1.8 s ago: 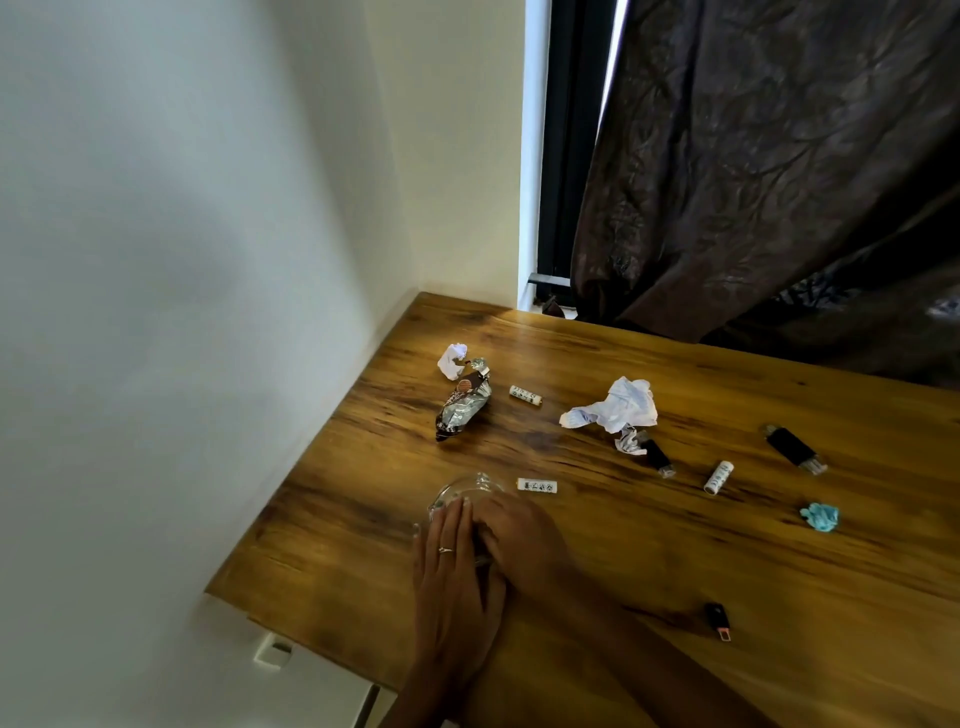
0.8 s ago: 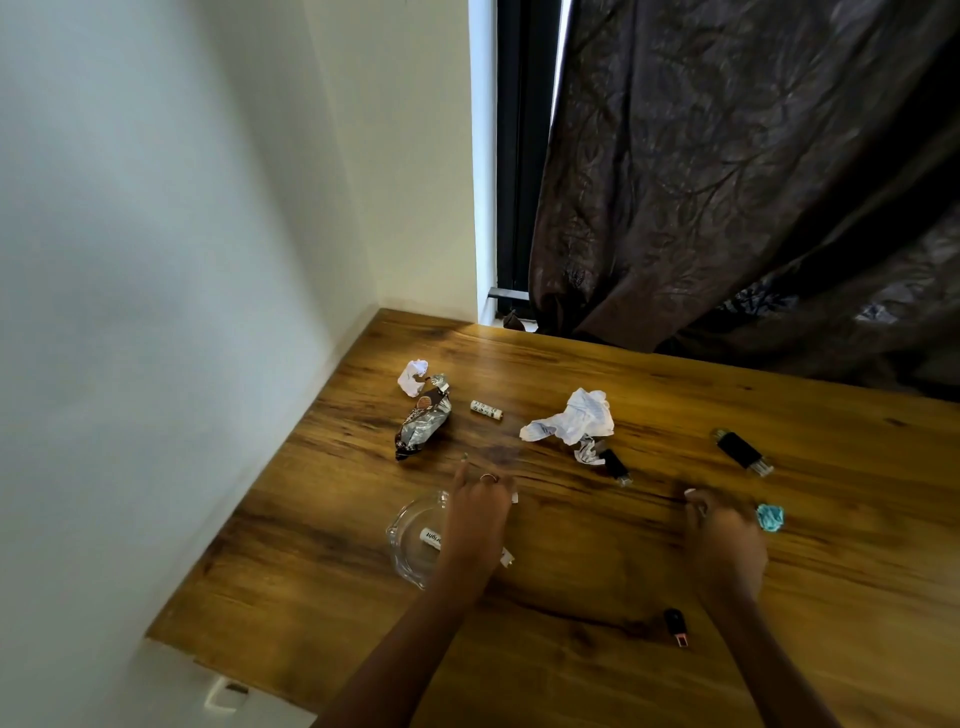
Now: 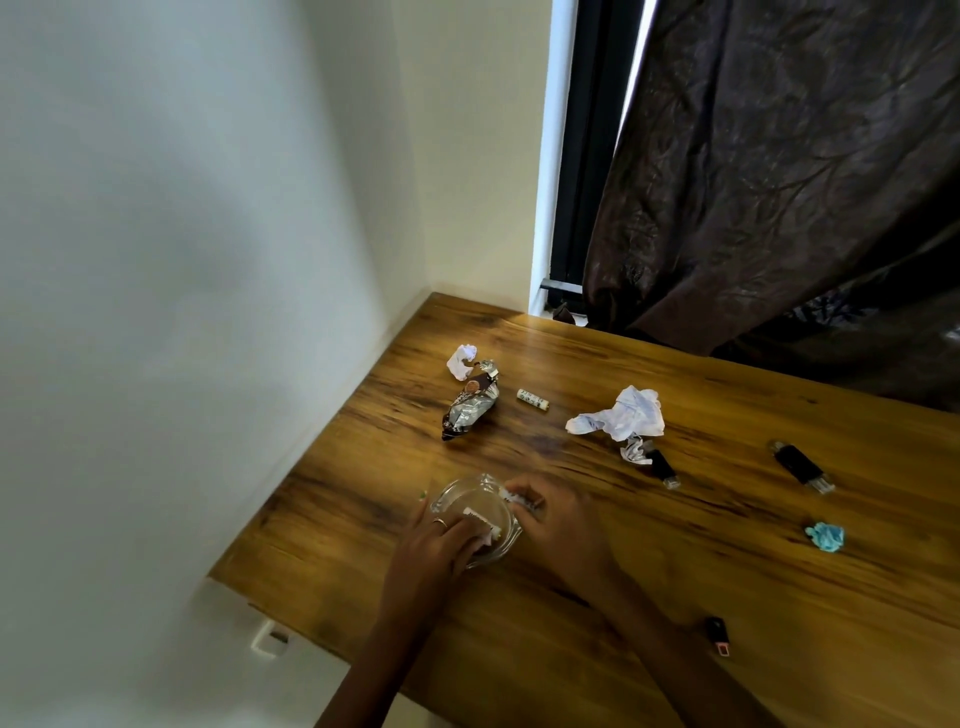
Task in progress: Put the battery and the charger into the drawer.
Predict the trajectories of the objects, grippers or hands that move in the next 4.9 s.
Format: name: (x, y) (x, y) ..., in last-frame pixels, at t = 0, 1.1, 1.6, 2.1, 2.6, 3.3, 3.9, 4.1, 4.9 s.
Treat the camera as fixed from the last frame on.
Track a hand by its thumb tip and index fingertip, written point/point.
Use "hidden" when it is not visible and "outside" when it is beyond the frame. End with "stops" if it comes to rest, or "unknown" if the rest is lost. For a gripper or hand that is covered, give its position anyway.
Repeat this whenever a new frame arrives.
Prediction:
white AA battery: (533, 399) hidden (550, 402) (456, 491) hidden hidden hidden hidden hidden
white AA battery: hidden (531, 533) (548, 524) (489, 505) hidden hidden hidden hidden hidden
left hand: (481, 538)/(488, 528) (532, 399)/(553, 368) (539, 403)/(552, 389) (467, 489)/(471, 474) (466, 486)/(471, 456) (484, 527)/(465, 509) (501, 653)/(487, 594) (486, 711)/(469, 644) outside/(480, 722)
right hand: (508, 503)/(501, 482) (531, 531)/(537, 500) (550, 522)/(547, 507) (485, 499)/(491, 478) (492, 502)/(489, 490) (491, 562)/(485, 553) (545, 695)/(520, 689) outside outside

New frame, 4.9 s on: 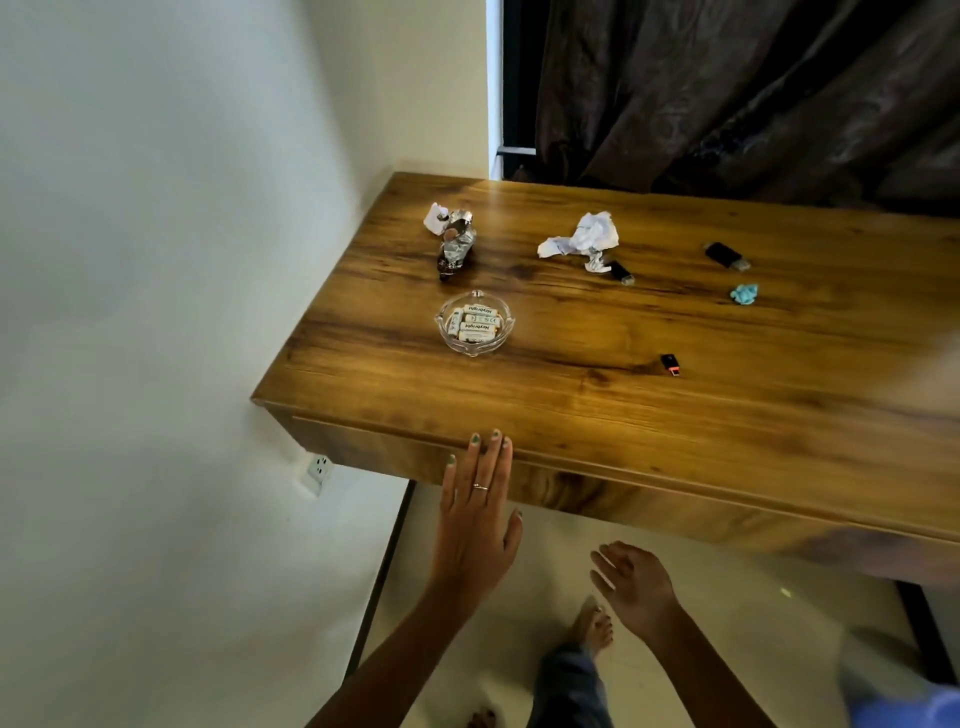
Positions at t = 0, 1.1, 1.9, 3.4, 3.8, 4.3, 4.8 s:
clear glass dish: (475, 323) (475, 323) (475, 323) (471, 320) (502, 351) (546, 487) (553, 586)
wooden desk drawer: (525, 488) (545, 546) (525, 561) stops
left hand: (518, 516)/(503, 447) (516, 576)/(499, 529) (500, 694)/(497, 634) (483, 351)/(435, 307) (506, 389)/(473, 324) (552, 556)/(521, 447) (539, 595)/(529, 561)
right hand: (614, 556)/(605, 545) (595, 646)/(567, 645) outside/(562, 706) (451, 351)/(491, 279) (480, 377)/(529, 310) (509, 541)/(572, 423) (524, 619)/(566, 531)

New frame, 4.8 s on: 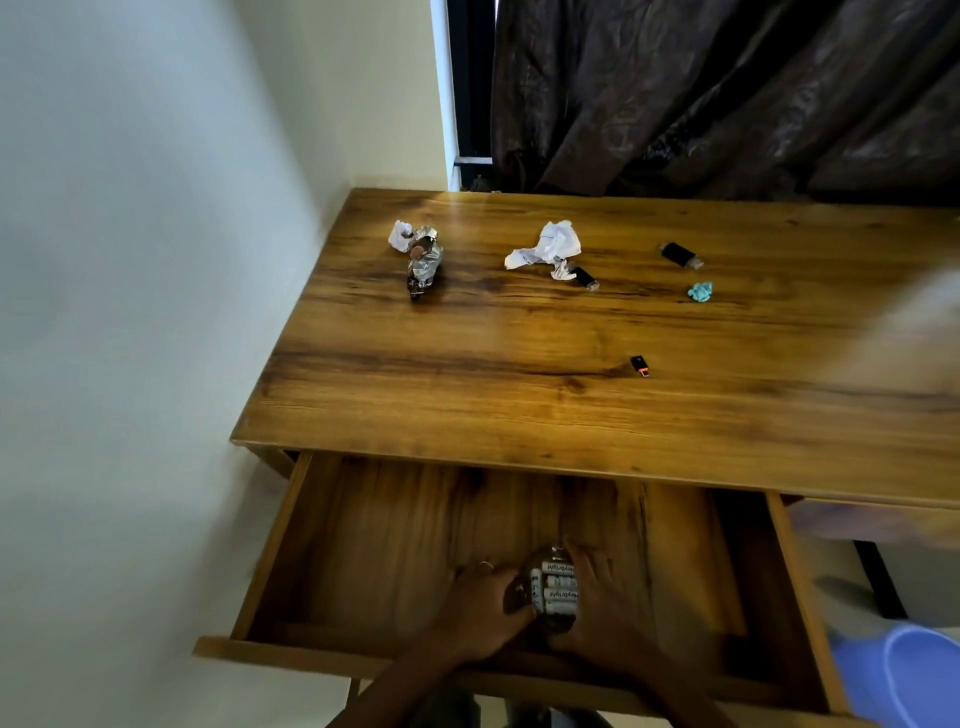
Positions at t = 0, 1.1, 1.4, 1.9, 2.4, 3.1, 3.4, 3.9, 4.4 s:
large black USB stick: (681, 255) (681, 255) (681, 255) (681, 255) (681, 255) (669, 251) (647, 309) (640, 546) (613, 597)
left hand: (539, 602)/(525, 568) (550, 605)/(558, 542) (556, 626)/(559, 554) (579, 519)/(595, 479) (589, 356)/(574, 322) (585, 339)/(566, 310) (584, 337)/(567, 311) (582, 347)/(573, 332) (579, 370)/(570, 347)
right hand: (528, 627)/(558, 536) (564, 586)/(556, 540) (562, 597)/(549, 555) (611, 497)/(598, 495) (675, 308)/(668, 300) (668, 257)/(674, 238) (643, 313)/(652, 287) (630, 559)/(642, 514) (607, 596)/(639, 543)

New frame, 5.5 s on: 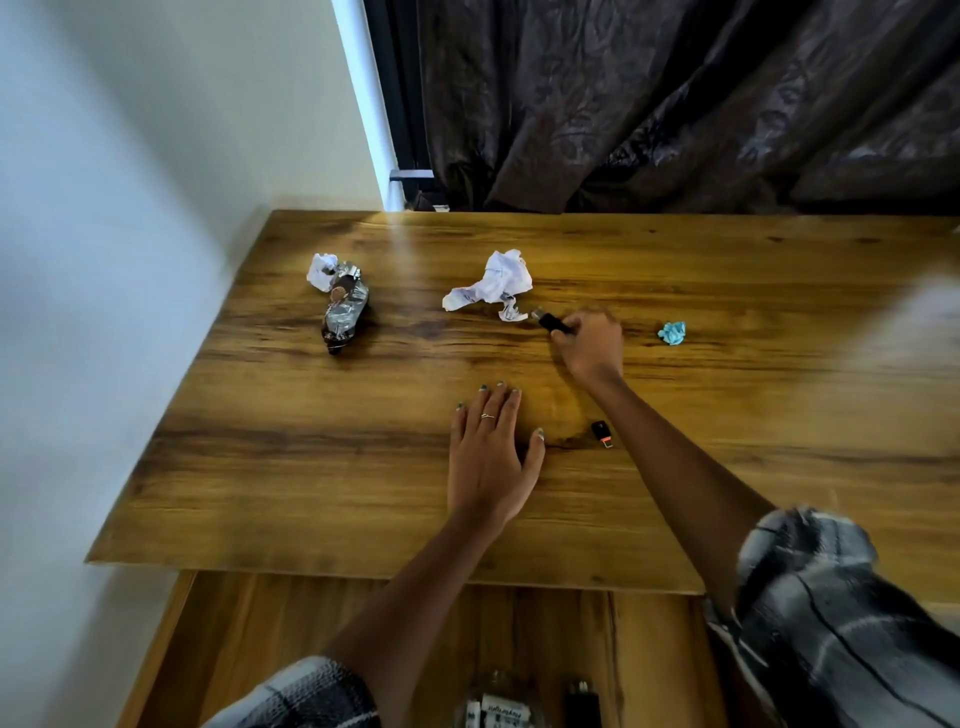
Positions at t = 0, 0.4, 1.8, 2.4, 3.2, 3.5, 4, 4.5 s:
slim black USB stick: (552, 323) (650, 442) (621, 721) outside stops
small black and red USB stick: (603, 434) (603, 434) (571, 706) outside outside outside outside outside
left hand: (536, 428)/(512, 387) (585, 454)/(563, 409) (601, 722)/(594, 671) outside/(603, 712) outside/(619, 667) (550, 692)/(537, 628) (540, 700)/(537, 638) (543, 707)/(537, 644)
right hand: (556, 330)/(560, 322) (659, 459)/(669, 450) (626, 703)/(619, 673) outside/(608, 719) (637, 713)/(641, 692) outside outside outside

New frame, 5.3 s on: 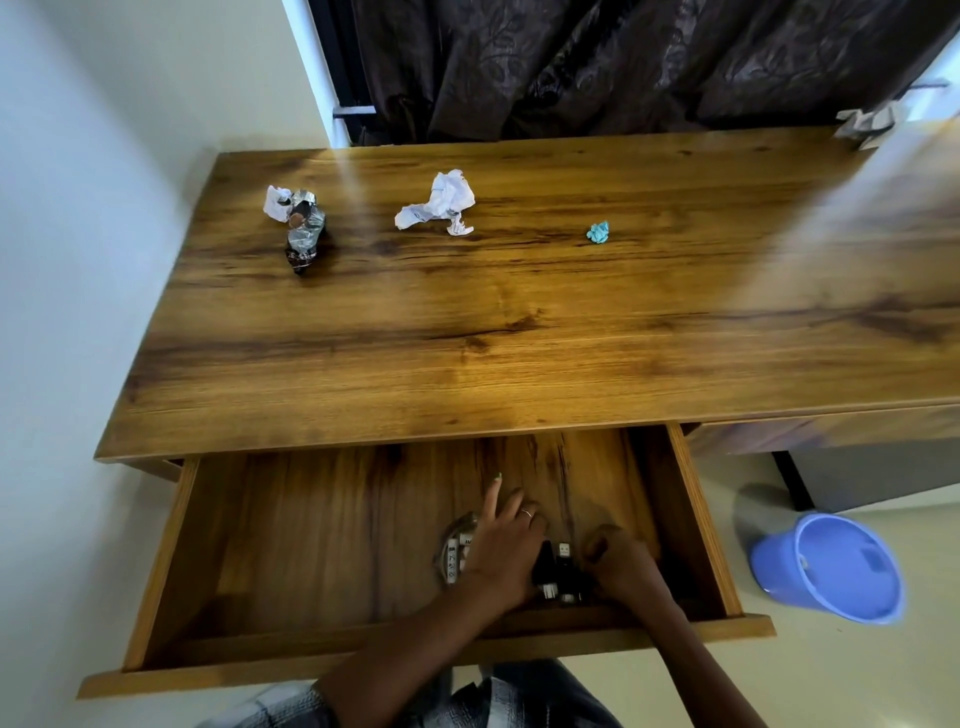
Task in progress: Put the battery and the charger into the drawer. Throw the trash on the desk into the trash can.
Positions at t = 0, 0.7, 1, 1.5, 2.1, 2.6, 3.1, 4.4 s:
wooden desk drawer: (430, 552) (430, 552) (430, 552) (430, 552) (437, 548) (439, 498) (445, 462) hidden
left hand: (535, 571)/(545, 506) (528, 567)/(535, 530) (529, 566)/(540, 521) (537, 572)/(543, 519) (522, 659)/(508, 547) (514, 547)/(477, 446) (491, 459)/(454, 407) (305, 304)/(270, 294)
right hand: (588, 558)/(583, 552) (593, 551)/(584, 546) (591, 551)/(586, 546) (586, 549)/(579, 545) (511, 622)/(519, 554) (508, 510)/(521, 446) (518, 475)/(522, 405) (370, 328)/(352, 293)

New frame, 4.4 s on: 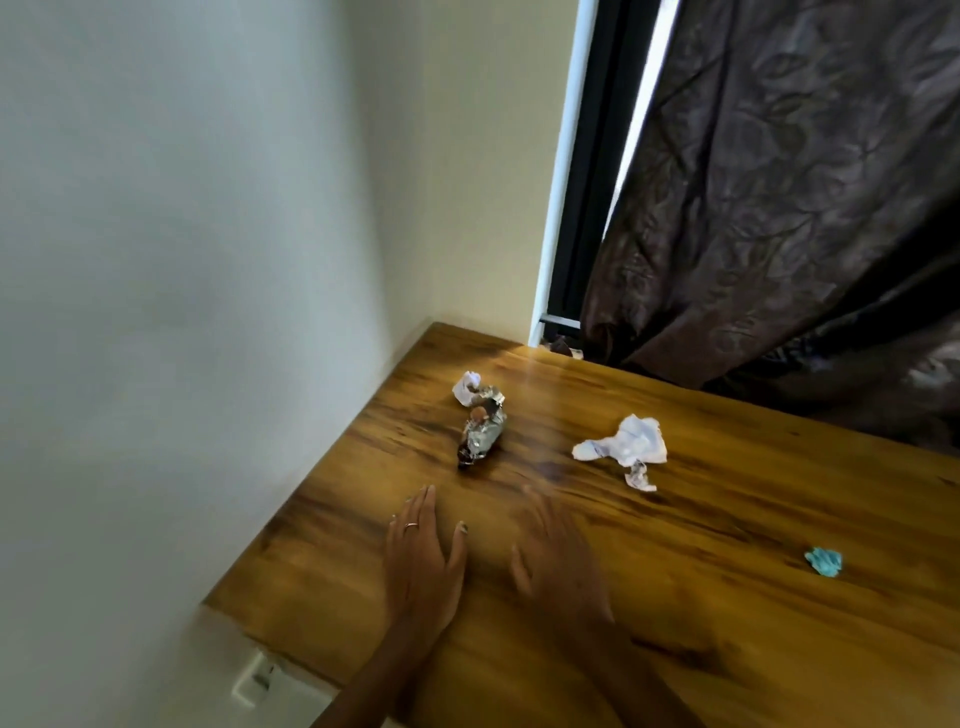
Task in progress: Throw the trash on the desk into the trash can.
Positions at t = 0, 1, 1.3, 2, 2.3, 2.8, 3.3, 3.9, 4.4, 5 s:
crumpled black and silver wrapper: (482, 429) (444, 454) (427, 448) (448, 447) (454, 446) (479, 477) (548, 507) outside outside outside
small crumpled white paper: (466, 387) (466, 387) (466, 387) (454, 444) (468, 448) (493, 477) (564, 508) outside hidden hidden
large crumpled white paper: (631, 443) (631, 443) (631, 443) (631, 443) (631, 443) (616, 439) (721, 459) outside outside outside
left hand: (460, 522)/(429, 485) (443, 422)/(459, 429) (418, 416)/(429, 419) (451, 415)/(472, 426) (464, 420)/(478, 421) (491, 453)/(502, 454) (569, 488)/(576, 489) outside outside outside
right hand: (512, 572)/(508, 522) (432, 464)/(433, 435) (458, 387)/(452, 356) (450, 426)/(443, 413) (506, 405)/(517, 386) (603, 447)/(606, 430) (719, 448)/(726, 438) outside outside outside

